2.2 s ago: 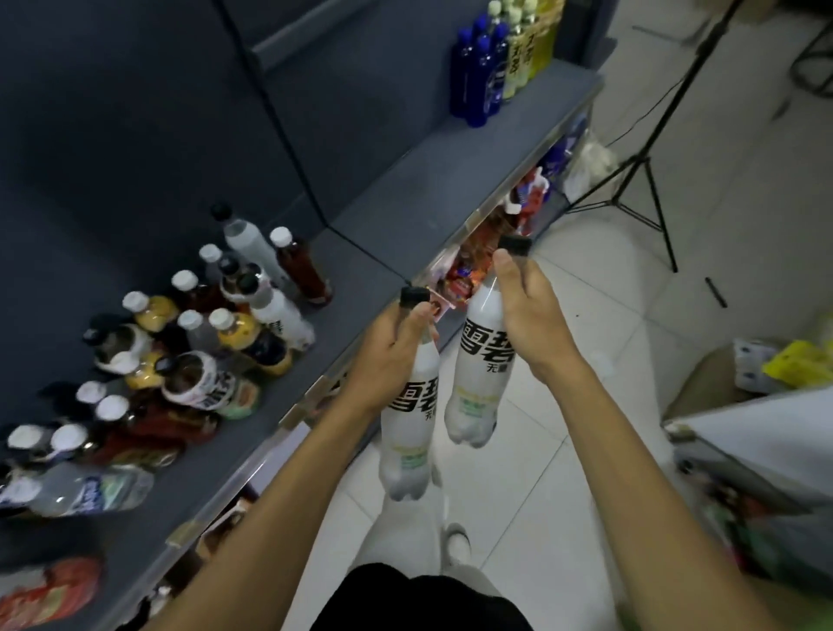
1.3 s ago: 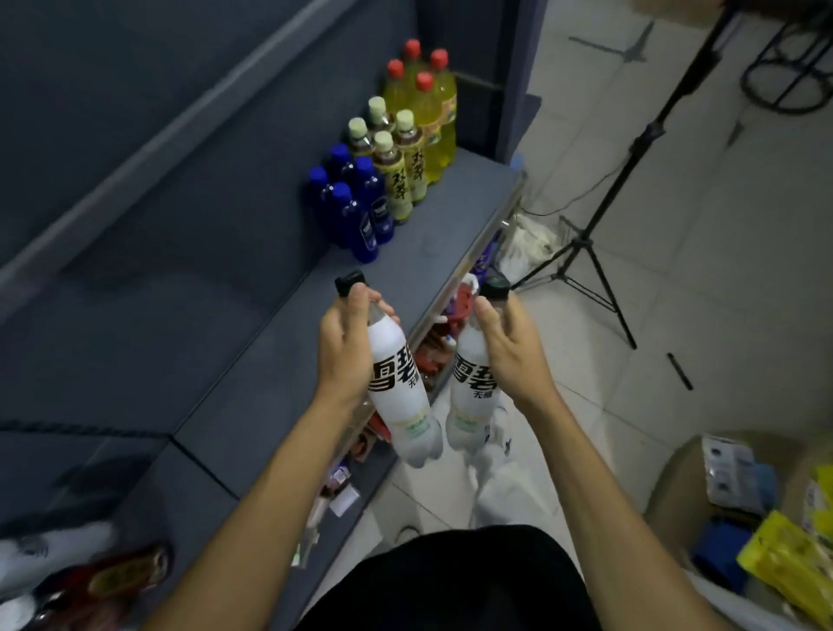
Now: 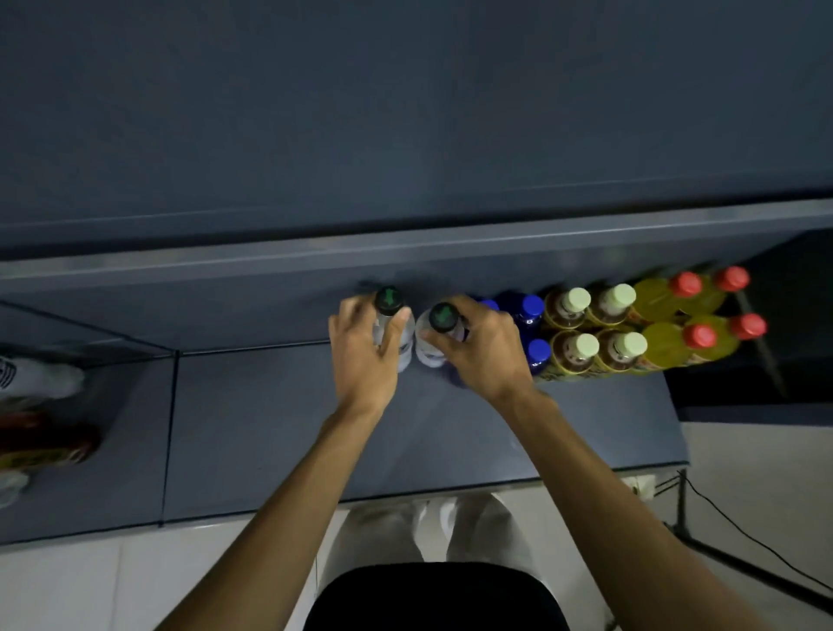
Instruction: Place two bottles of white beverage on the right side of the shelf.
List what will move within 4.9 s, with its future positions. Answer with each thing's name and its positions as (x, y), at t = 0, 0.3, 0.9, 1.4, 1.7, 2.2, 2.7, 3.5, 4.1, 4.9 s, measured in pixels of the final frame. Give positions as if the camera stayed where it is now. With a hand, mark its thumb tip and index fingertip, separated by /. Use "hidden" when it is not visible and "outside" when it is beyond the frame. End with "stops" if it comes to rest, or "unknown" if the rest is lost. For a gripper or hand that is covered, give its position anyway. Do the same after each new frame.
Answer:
left hand: (406, 311)/(391, 309) (407, 317)/(399, 309) (408, 319)/(400, 307) (376, 321)/(372, 298) (263, 397)/(281, 378) (4, 590)/(29, 558) outside outside outside outside
right hand: (426, 332)/(439, 316) (436, 309)/(444, 295) (430, 322)/(435, 299) (416, 324)/(416, 290) (337, 346)/(326, 335) (71, 528)/(52, 510) outside outside outside outside

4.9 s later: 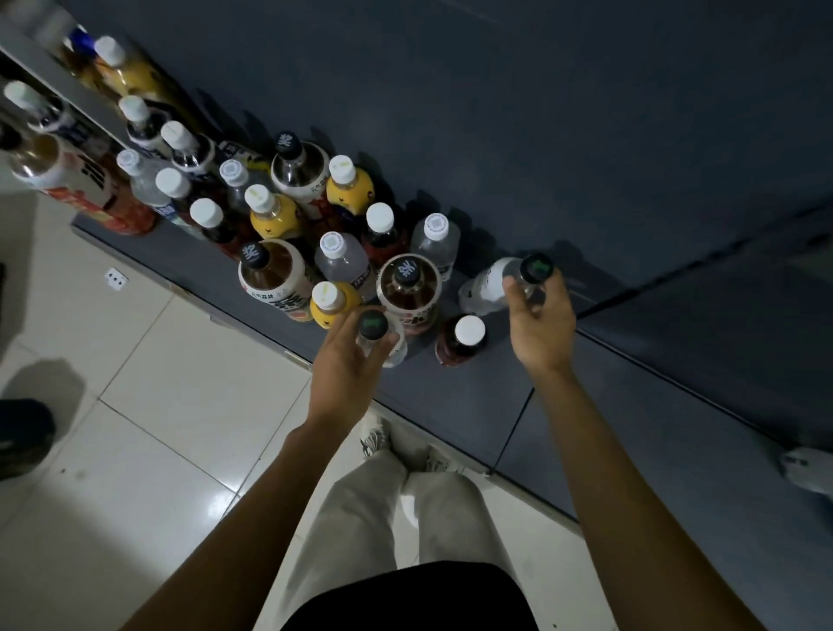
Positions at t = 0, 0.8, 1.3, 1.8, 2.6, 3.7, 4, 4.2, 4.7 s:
white Sprite bottle with dark cap: (380, 338) (408, 433) outside outside outside outside outside outside outside
white Sprite bottle with dark cap: (501, 285) (523, 451) outside outside outside outside outside outside outside
left hand: (394, 333)/(385, 311) (406, 475)/(381, 447) outside outside outside outside outside outside outside
right hand: (507, 279)/(522, 267) (566, 506)/(563, 468) outside outside outside outside outside outside outside

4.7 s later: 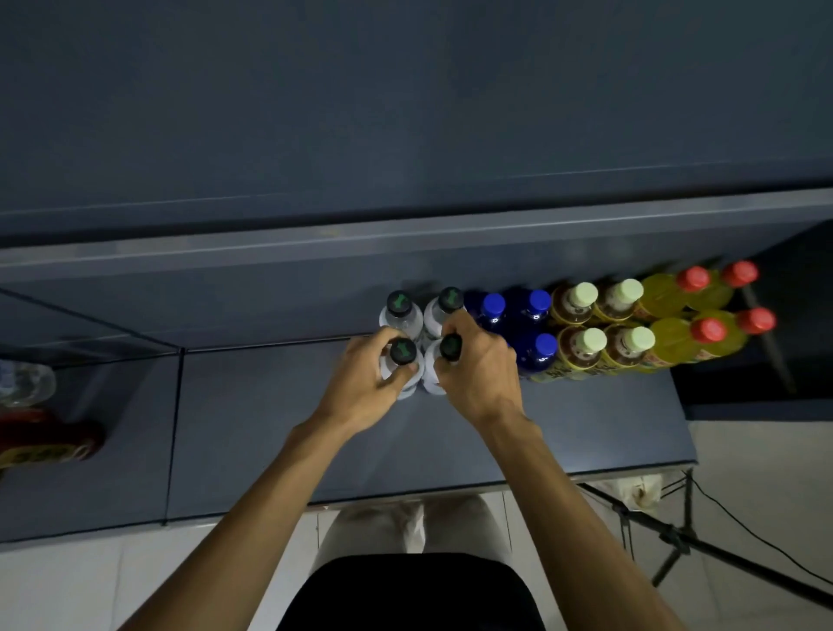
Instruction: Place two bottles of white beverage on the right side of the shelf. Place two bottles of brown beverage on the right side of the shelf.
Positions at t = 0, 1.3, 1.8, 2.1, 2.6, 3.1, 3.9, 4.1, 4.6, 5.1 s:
left hand: (416, 363)/(411, 347) (406, 369)/(402, 327) (156, 504)/(172, 463) outside outside outside outside outside outside outside
right hand: (453, 350)/(451, 334) (419, 343)/(419, 327) (234, 467)/(220, 456) outside outside outside outside outside outside outside

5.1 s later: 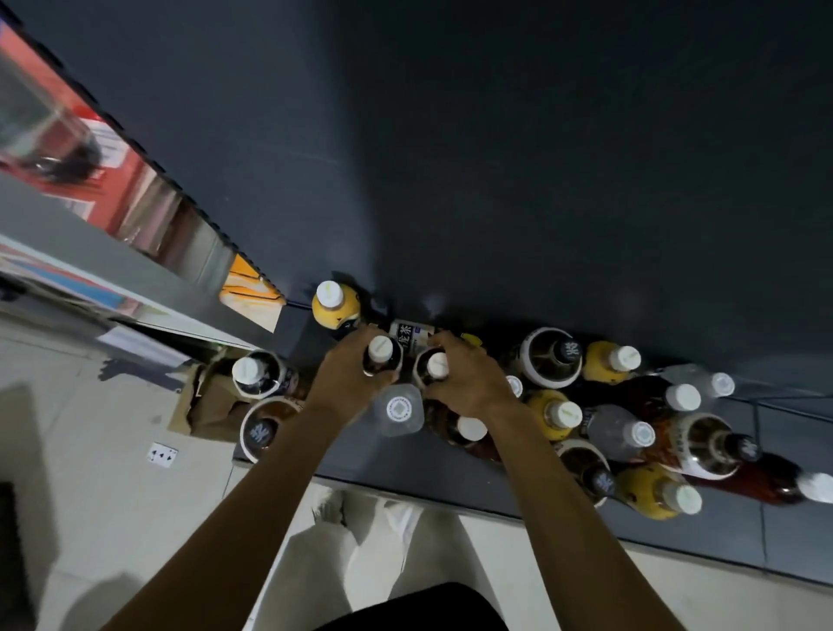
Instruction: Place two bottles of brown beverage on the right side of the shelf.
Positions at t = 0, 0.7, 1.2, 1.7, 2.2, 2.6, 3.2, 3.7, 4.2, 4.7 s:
brown oolong tea bottle with white cap: (381, 358) (402, 300) (519, 536) outside outside outside outside outside outside outside
brown oolong tea bottle with white cap: (433, 370) (464, 332) (616, 607) outside outside outside outside outside outside outside
left hand: (396, 372)/(390, 347) (411, 322)/(414, 288) outside/(730, 630) outside outside outside outside outside outside outside
right hand: (424, 386)/(428, 343) (426, 340)/(476, 288) outside/(722, 627) outside outside outside outside outside outside outside

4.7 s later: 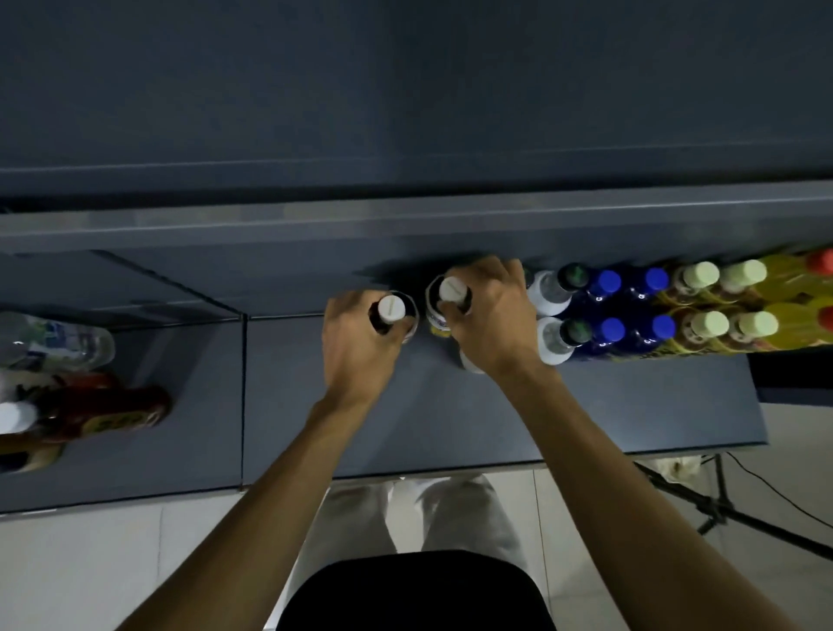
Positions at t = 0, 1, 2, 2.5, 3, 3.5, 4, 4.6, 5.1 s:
left hand: (406, 322)/(394, 310) (369, 321)/(374, 281) outside outside outside outside outside outside outside
right hand: (449, 305)/(451, 281) (428, 310)/(408, 302) outside outside outside outside outside outside outside

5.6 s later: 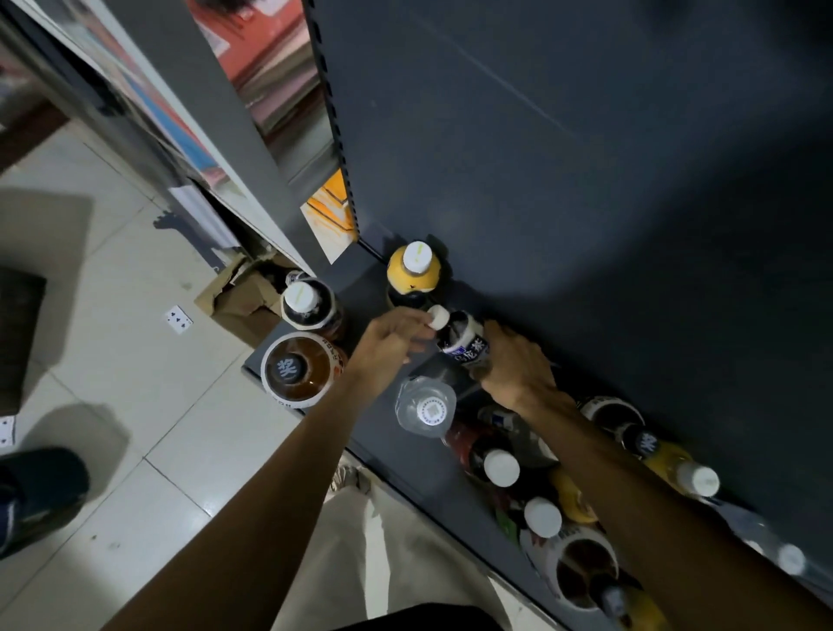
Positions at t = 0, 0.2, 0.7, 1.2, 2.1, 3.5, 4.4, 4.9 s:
brown oolong tea bottle with white cap: (469, 343) (478, 337) (437, 422) (234, 553) (206, 319) (209, 208) outside outside
brown oolong tea bottle with white cap: (311, 308) (311, 308) (311, 308) (311, 308) (311, 308) (322, 247) outside outside
left hand: (420, 321)/(434, 319) (420, 318)/(438, 310) (371, 469)/(377, 388) (260, 599)/(242, 507) (222, 346)/(222, 290) (239, 283)/(208, 179) outside outside
right hand: (471, 369)/(483, 333) (471, 367)/(491, 335) (396, 437)/(468, 378) (210, 547)/(279, 475) (346, 315)/(341, 293) (309, 237)/(335, 240) outside outside

